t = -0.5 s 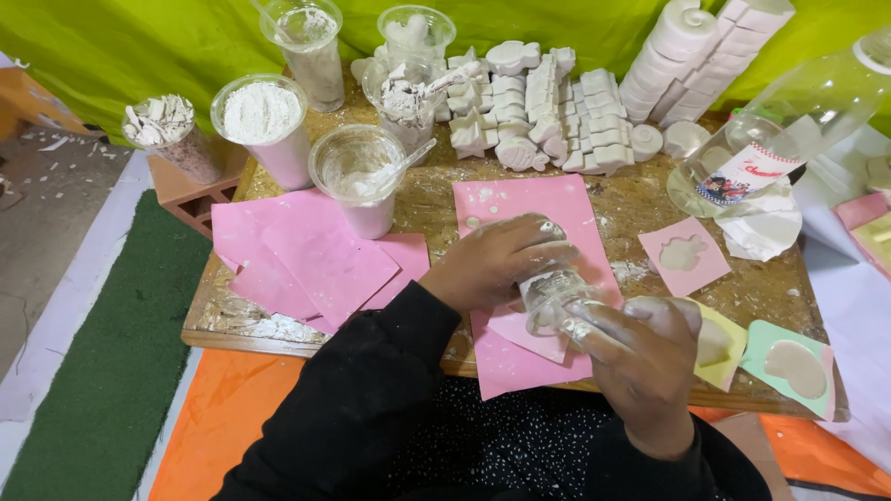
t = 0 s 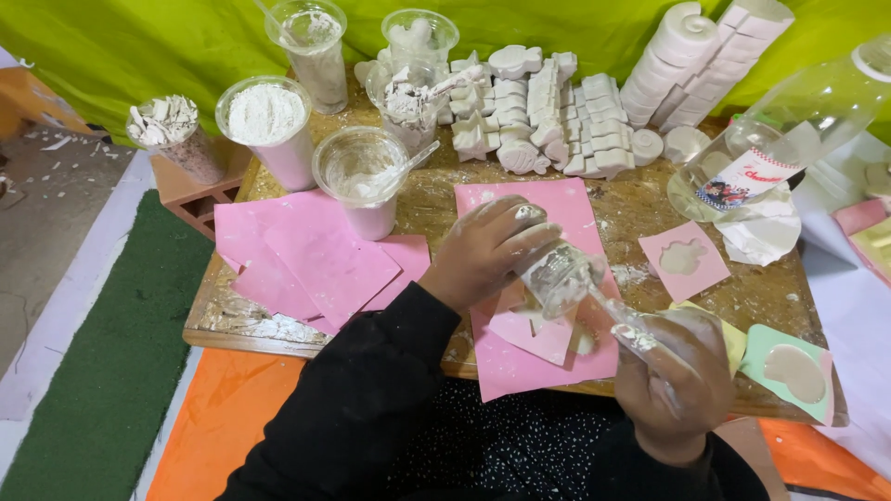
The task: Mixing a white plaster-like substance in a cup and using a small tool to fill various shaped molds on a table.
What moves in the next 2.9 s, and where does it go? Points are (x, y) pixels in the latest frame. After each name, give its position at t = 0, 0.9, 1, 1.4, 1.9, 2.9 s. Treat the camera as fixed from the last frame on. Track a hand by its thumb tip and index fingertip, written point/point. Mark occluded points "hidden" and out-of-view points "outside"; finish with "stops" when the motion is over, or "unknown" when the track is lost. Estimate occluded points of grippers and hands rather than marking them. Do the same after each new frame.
small clear plastic cup with wet plaster: (557, 276) (557, 272) (556, 272) (549, 261) (535, 226) (526, 197)
plaster-coated plastic spoon: (613, 315) (603, 297) (599, 295) (610, 280) (628, 273) (582, 316)
left hand: (553, 247)/(555, 231) (540, 239)/(559, 226) (546, 243)/(561, 229) (511, 233)/(552, 213) (499, 243)/(527, 185) (506, 220)/(497, 159)
right hand: (623, 331)/(645, 351) (622, 308)/(631, 301) (632, 309)/(638, 306) (642, 286)/(651, 282) (686, 279)/(690, 280) (607, 338)/(607, 333)

